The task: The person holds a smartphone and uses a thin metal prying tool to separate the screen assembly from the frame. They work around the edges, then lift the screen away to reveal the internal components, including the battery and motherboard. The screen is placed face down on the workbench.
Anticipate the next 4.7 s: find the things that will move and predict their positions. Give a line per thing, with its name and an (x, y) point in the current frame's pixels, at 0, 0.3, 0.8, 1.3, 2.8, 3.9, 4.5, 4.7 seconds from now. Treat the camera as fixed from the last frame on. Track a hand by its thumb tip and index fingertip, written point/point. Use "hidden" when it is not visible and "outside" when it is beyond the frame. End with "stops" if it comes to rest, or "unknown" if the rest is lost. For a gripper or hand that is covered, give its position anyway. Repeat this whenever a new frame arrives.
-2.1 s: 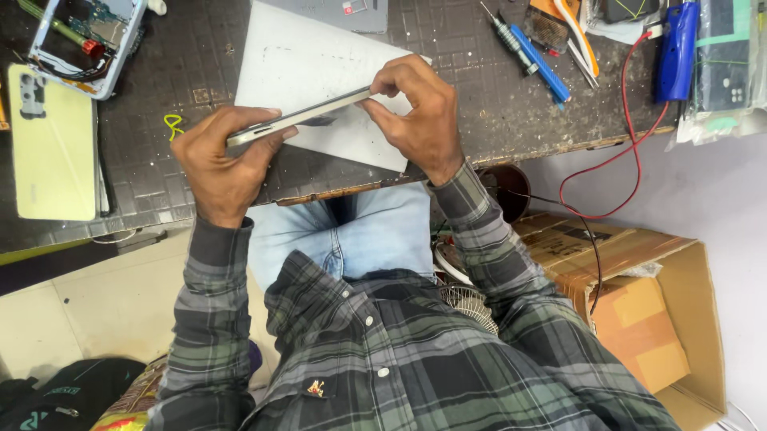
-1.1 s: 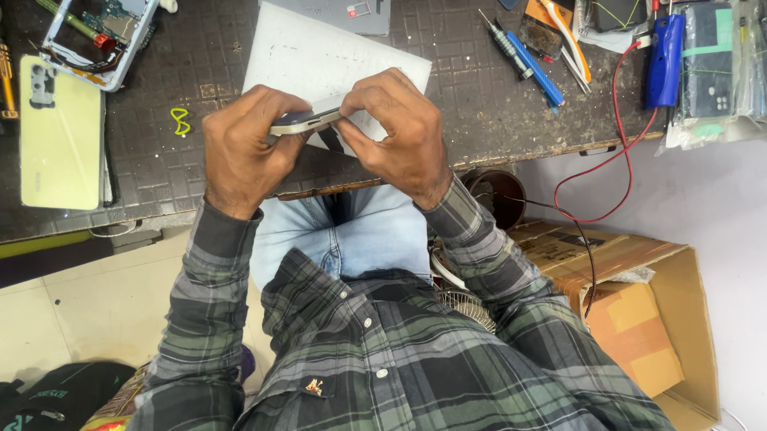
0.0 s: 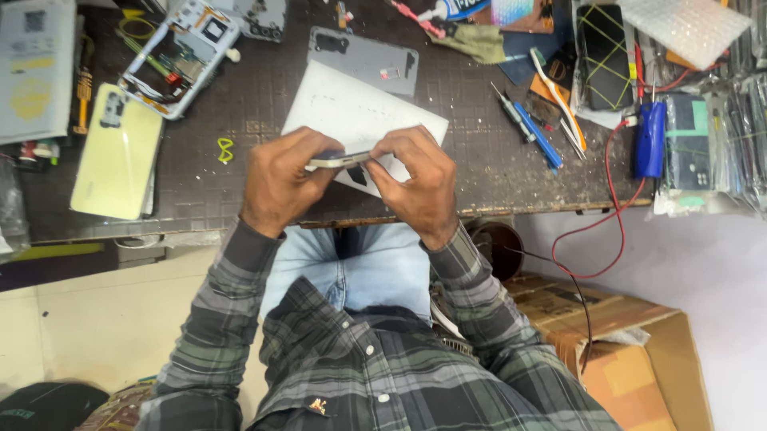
smartphone screen assembly with battery: (339, 159) (330, 162) (327, 171) (336, 179) (336, 177) (332, 171) (339, 164) (338, 161)
silver phone frame: (339, 162) (331, 165) (327, 174) (337, 181) (336, 180) (332, 173) (338, 167) (337, 165)
left hand: (337, 158)/(339, 147) (324, 162)/(326, 147) (321, 177)/(325, 158) (330, 179)/(334, 162) (331, 177)/(336, 165) (331, 169)/(326, 158) (329, 168)/(315, 157) (328, 167)/(314, 158)
right hand: (370, 161)/(376, 151) (361, 162)/(369, 149) (359, 176)/(365, 164) (365, 180)/(374, 169) (362, 179)/(367, 169) (359, 170)/(364, 159) (379, 165)/(389, 155) (380, 165)/(389, 158)

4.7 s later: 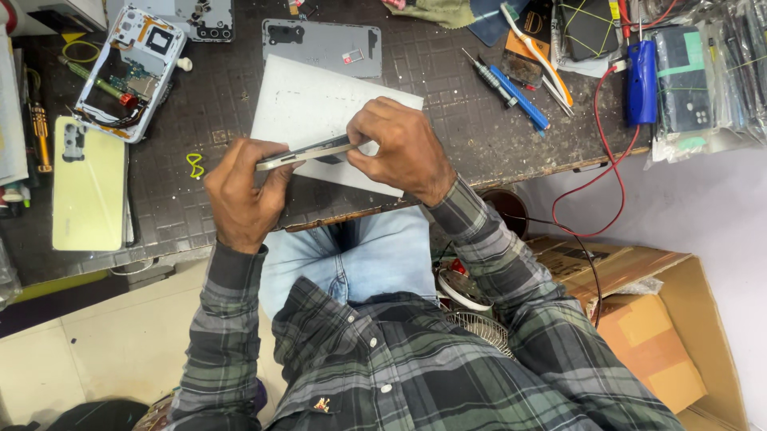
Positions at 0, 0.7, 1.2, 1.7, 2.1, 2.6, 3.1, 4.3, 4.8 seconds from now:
smartphone screen assembly with battery: (307, 151) (308, 146) (309, 149) (310, 151) (314, 163) (353, 150) (325, 130) (335, 125) (332, 118)
silver phone frame: (307, 154) (308, 150) (309, 153) (310, 154) (317, 169) (369, 163) (334, 116) (342, 109) (338, 107)
left hand: (297, 158)/(281, 150) (296, 155)/(275, 149) (296, 156)/(276, 151) (294, 156)/(277, 152) (289, 180)/(281, 168) (339, 218)/(324, 172) (358, 143)/(279, 64) (373, 142)/(305, 79) (371, 140)/(305, 79)
right hand: (352, 150)/(361, 141) (363, 145)/(370, 135) (362, 144)/(371, 137) (362, 145)/(372, 138) (371, 139)/(386, 99) (364, 126)/(371, 69) (352, 133)/(337, 95) (376, 128)/(358, 101) (372, 132)/(357, 104)

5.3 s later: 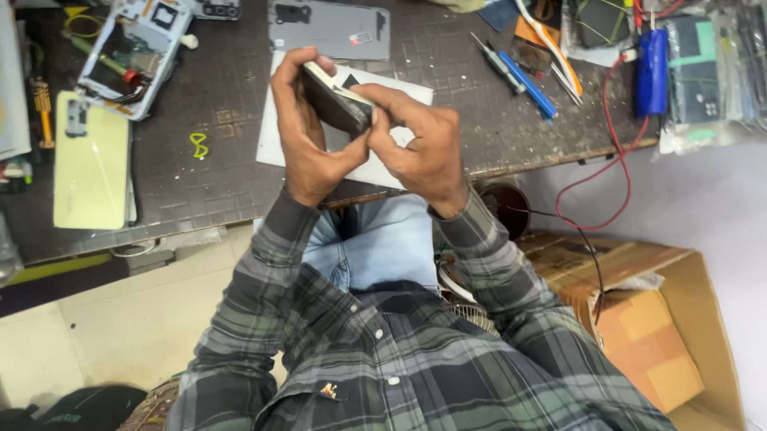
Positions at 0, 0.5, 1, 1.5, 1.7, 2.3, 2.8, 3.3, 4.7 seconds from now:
smartphone screen assembly with battery: (336, 102) (351, 112) (355, 120) (355, 117) (355, 115) (345, 118) (352, 115) (351, 122) (363, 130)
silver phone frame: (339, 93) (359, 100) (363, 96) (365, 91) (362, 89) (355, 86) (364, 81) (379, 112) (395, 121)
left hand: (372, 125)/(309, 51) (384, 138)/(332, 57) (393, 143)/(345, 61) (391, 141)/(345, 58) (390, 143)/(345, 56) (381, 143)/(333, 59) (387, 148)/(341, 60) (374, 153)/(354, 68) (381, 165)/(383, 87)
right hand: (376, 105)/(362, 76) (380, 104)/(364, 81) (384, 98)/(367, 74) (376, 93)/(359, 66) (378, 91)/(360, 62) (365, 83)/(354, 58) (379, 90)/(366, 63) (378, 88)/(362, 66) (403, 105)/(384, 77)

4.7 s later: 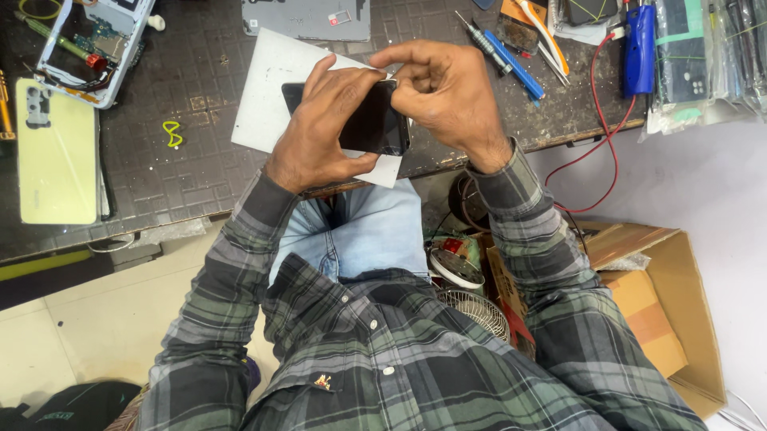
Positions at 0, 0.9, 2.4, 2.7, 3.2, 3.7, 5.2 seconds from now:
smartphone screen assembly with battery: (356, 117) (352, 100) (321, 99) (320, 100) (323, 98) (333, 102) (322, 95)
silver phone frame: (389, 108) (356, 99) (326, 94) (324, 95) (331, 93) (342, 98) (321, 69)
left hand: (375, 154)/(376, 72) (333, 134)/(275, 100) (356, 133)/(315, 81) (357, 135)/(318, 82) (357, 137)/(319, 83) (366, 140)/(317, 81) (358, 146)/(327, 84)
right hand: (398, 91)/(377, 61) (418, 85)/(411, 52) (355, 115)/(346, 89) (342, 113)/(329, 88) (345, 113)/(334, 82) (338, 84)/(325, 48) (319, 80)/(298, 22)

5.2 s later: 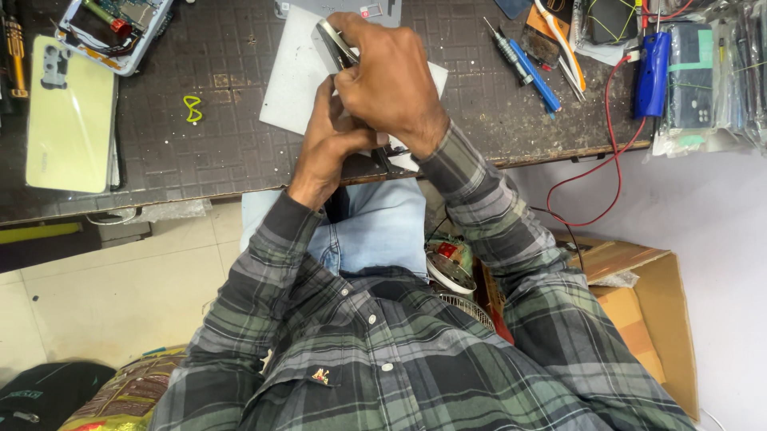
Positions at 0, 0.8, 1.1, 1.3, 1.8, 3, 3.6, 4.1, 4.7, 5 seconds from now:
smartphone screen assembly with battery: (348, 84) (350, 94) (351, 83) (350, 66) (351, 61) (357, 67) (357, 63) (363, 55) (365, 65) (369, 68)
silver phone frame: (349, 57) (358, 90) (369, 81) (373, 68) (375, 67) (383, 79) (382, 70) (381, 22) (384, 29) (396, 34)
left hand: (378, 138)/(351, 73) (372, 135)/(340, 72) (389, 137)/(338, 52) (394, 115)/(337, 33) (386, 109)/(336, 22) (382, 120)/(339, 22) (380, 117)/(332, 18) (367, 95)/(343, 3) (362, 104)/(351, 16) (364, 105)/(355, 18)
right hand: (347, 68)/(332, 7) (358, 57)/(348, 15) (359, 50)/outside (368, 34)/outside (376, 23)/outside (391, 37)/outside (399, 46)/outside (388, 31)/outside (395, 20)/(374, 7) (402, 31)/(387, 4)

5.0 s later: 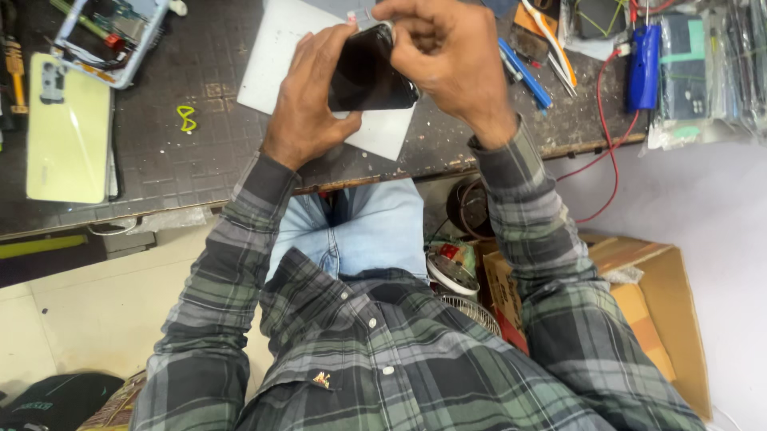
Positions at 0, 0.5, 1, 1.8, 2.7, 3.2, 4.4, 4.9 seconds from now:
smartphone screen assembly with battery: (366, 72) (339, 42) (319, 75) (246, 71) (237, 92) (248, 92) (337, 103) (349, 115)
silver phone frame: (391, 38) (379, 43) (372, 72) (388, 61) (451, 22) (444, 25) stops
white foam sheet: (332, 72) (332, 72) (332, 72) (332, 72) (332, 72) (342, 77) (341, 108) (341, 108)
left hand: (362, 108)/(350, 24) (354, 104)/(318, 1) (331, 109)/(344, 55) (276, 98)/(250, 29) (213, 91)/(246, 50) (189, 98)/(265, 51) (266, 99)/(335, 70) (291, 130)/(264, 85)
right hand: (397, 35)/(381, 10) (389, 4)/(389, 24) outside/(377, 2) (457, 5)/(447, 8) (510, 21)/(519, 7) (380, 133)/(380, 104) (384, 114)/(371, 96) (392, 108)/(376, 93)

